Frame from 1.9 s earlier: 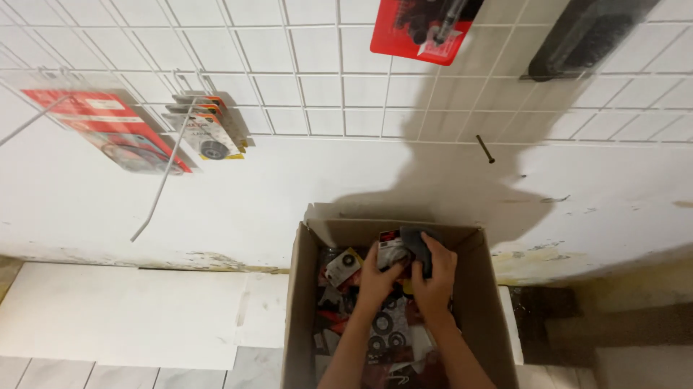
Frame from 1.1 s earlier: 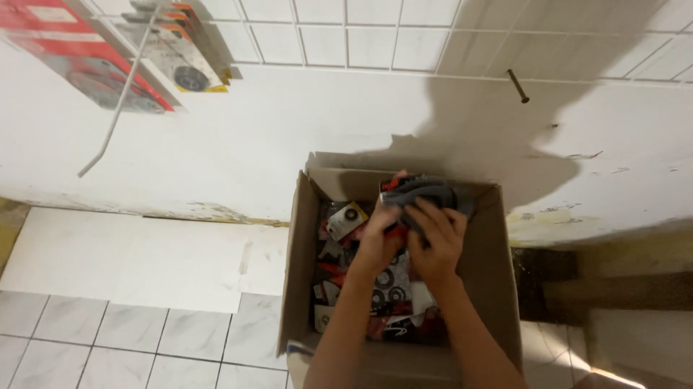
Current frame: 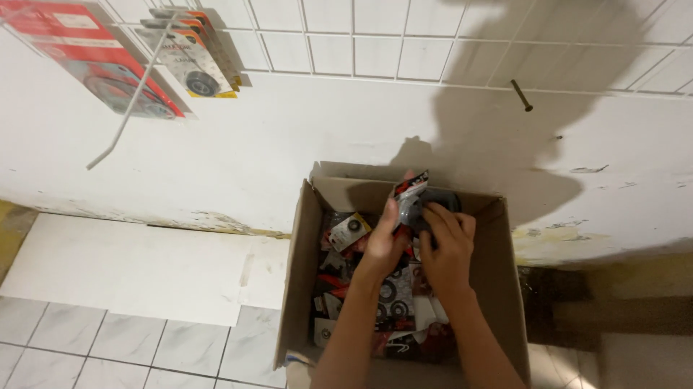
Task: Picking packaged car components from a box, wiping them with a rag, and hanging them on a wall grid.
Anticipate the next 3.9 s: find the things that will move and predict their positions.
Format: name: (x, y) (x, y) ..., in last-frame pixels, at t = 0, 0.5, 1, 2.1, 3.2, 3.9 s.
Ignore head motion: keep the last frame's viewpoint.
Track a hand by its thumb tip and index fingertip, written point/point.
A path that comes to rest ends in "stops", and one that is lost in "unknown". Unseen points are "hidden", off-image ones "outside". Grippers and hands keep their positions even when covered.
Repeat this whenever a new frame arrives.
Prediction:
red, white and black blister pack with metal ring: (409, 201) (408, 200) (391, 198) (416, 208) (413, 210) (416, 216)
gray and yellow rag: (431, 207) (419, 210) (434, 211) (441, 205) (437, 210) (437, 220)
left hand: (385, 197)/(409, 175) (387, 199)/(405, 172) (358, 190)/(384, 166) (395, 194)/(422, 196) (389, 193)/(413, 177) (400, 198)/(426, 181)
right hand: (426, 229)/(424, 211) (417, 236)/(408, 213) (418, 234)/(413, 228) (445, 219)/(445, 192) (436, 220)/(436, 198) (445, 223)/(443, 199)

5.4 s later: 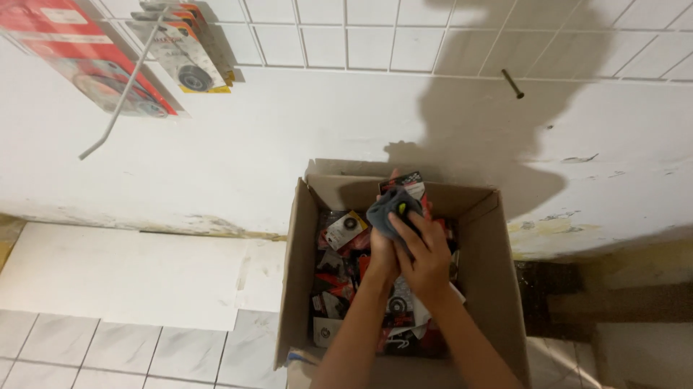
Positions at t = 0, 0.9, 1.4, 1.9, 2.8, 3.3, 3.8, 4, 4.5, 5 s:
red, white and black blister pack with metal ring: (408, 196) (392, 198) (393, 201) (396, 212) (417, 207) (408, 208) (403, 211) (399, 196) (393, 194) (386, 209)
gray and yellow rag: (394, 213) (446, 203) (394, 221) (414, 204) (409, 215) (382, 229) (416, 175) (386, 199) (400, 199) (408, 203)
left hand: (380, 198)/(397, 175) (377, 193)/(387, 174) (366, 203)/(393, 194) (365, 197)/(404, 185) (393, 200)/(419, 194) (381, 187)/(419, 182) (392, 178)/(423, 184) (370, 174)/(408, 163) (375, 188)/(408, 181) (364, 187)/(411, 200)
right hand: (400, 231)/(406, 209) (447, 198)/(456, 183) (397, 236)/(413, 215) (417, 230)/(408, 204) (416, 226)/(430, 205) (402, 244)/(381, 235) (412, 197)/(417, 172) (397, 219)/(396, 205) (398, 213)/(409, 194) (403, 221)/(410, 200)

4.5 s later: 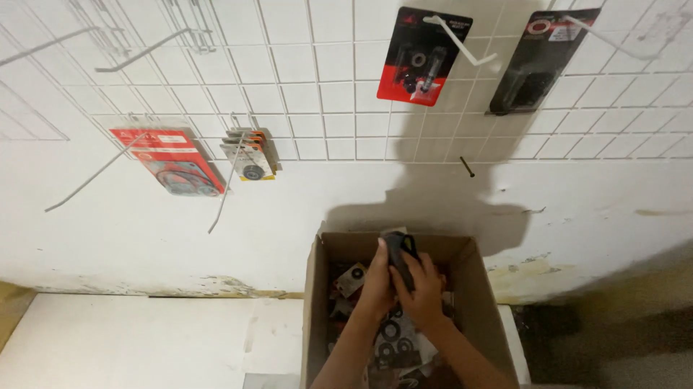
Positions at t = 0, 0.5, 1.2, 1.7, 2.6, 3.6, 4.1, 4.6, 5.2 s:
red, white and black blister pack with metal ring: (394, 251) (390, 262) (386, 267) (400, 280) (397, 274) (402, 292) (395, 279) (401, 290) (397, 299)
gray and yellow rag: (401, 254) (406, 257) (388, 274) (418, 256) (394, 290) (410, 269) (388, 294) (418, 286) (442, 285)
left hand: (380, 246)/(405, 239) (371, 245)/(408, 255) (359, 250)/(394, 254) (379, 259)/(403, 261) (371, 273)/(394, 276) (384, 267)/(410, 268) (368, 262)/(401, 266) (395, 280)/(410, 279) (397, 306)/(390, 287)
right hand: (400, 266)/(407, 250) (404, 272)/(408, 254) (394, 285)/(399, 270) (412, 264)/(420, 255) (404, 303)/(403, 289) (412, 285)/(414, 268) (399, 306)/(397, 290) (413, 290)/(418, 277) (440, 287)/(453, 262)

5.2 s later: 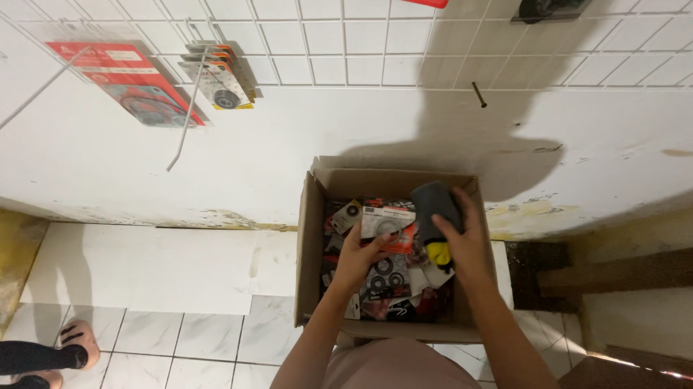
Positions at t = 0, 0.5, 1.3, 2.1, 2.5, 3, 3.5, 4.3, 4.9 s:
red, white and black blister pack with metal ring: (388, 229) (379, 221) (393, 236) (388, 222) (381, 215) (382, 225) (384, 213) (389, 216) (388, 220)
gray and yellow rag: (435, 216) (402, 225) (398, 218) (412, 215) (396, 232) (411, 220) (399, 231) (418, 221) (407, 225)
left hand: (387, 236)/(382, 217) (382, 231)/(377, 215) (399, 253)/(395, 235) (389, 234)/(381, 214) (367, 215)/(378, 213) (360, 216)/(384, 215) (365, 219)/(365, 208) (379, 228)/(361, 216) (388, 236)/(394, 226)
right hand: (433, 218)/(450, 192) (418, 242)/(415, 217) (419, 236)/(402, 224) (430, 233)/(422, 215) (419, 253)/(406, 234) (425, 247)/(415, 228) (415, 257)/(406, 240) (431, 248)/(425, 229) (421, 245)/(410, 227)

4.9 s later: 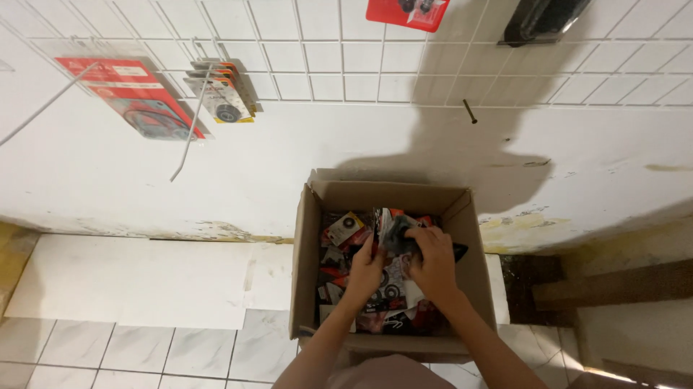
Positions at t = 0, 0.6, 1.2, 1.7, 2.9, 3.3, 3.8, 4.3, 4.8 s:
red, white and black blister pack with metal ring: (384, 231) (380, 240) (377, 241) hidden (373, 248) (370, 245) (370, 238) (371, 232) (373, 216)
gray and yellow rag: (403, 236) (399, 249) (390, 250) (382, 250) (393, 233) (391, 229) (380, 226) (407, 215) (400, 236)
left hand: (384, 247)/(390, 237) (379, 255)/(380, 238) (376, 263)/(379, 243) (387, 263)/(379, 236) (377, 254)/(376, 229) (378, 254)/(383, 240) (373, 246)/(372, 224) (375, 247)/(365, 214) (361, 222)/(356, 202)
right hand: (416, 256)/(406, 238) (411, 263)/(400, 248) (408, 263)/(396, 245) (408, 261)/(393, 236) (410, 248)/(393, 231) (403, 245)/(387, 236) (399, 243)/(378, 223) (421, 233)/(402, 212) (416, 257)/(399, 237)

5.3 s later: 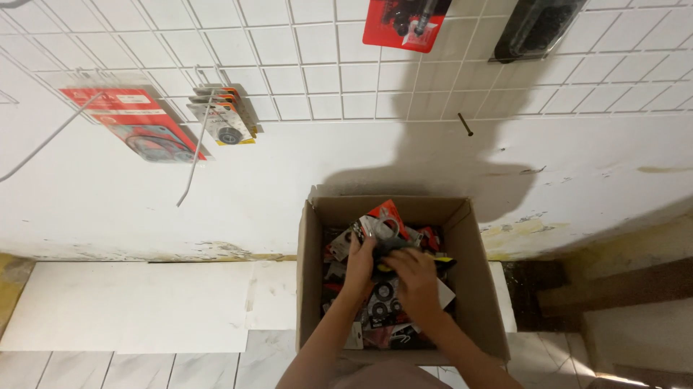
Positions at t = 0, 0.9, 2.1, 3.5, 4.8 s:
red, white and black blister pack with metal ring: (381, 227) (382, 229) (382, 244) (381, 249) (389, 263)
gray and yellow rag: (392, 256) (401, 239) (403, 236) (379, 273) (404, 239)
left hand: (372, 238)/(355, 225) (367, 231)/(380, 224) (383, 247)/(393, 245) (375, 257)/(380, 245) (377, 248)/(389, 245)
right hand: (403, 276)/(389, 259) (422, 257)/(408, 236) (420, 257)/(406, 234) (403, 284)/(387, 267) (416, 269)/(411, 248)

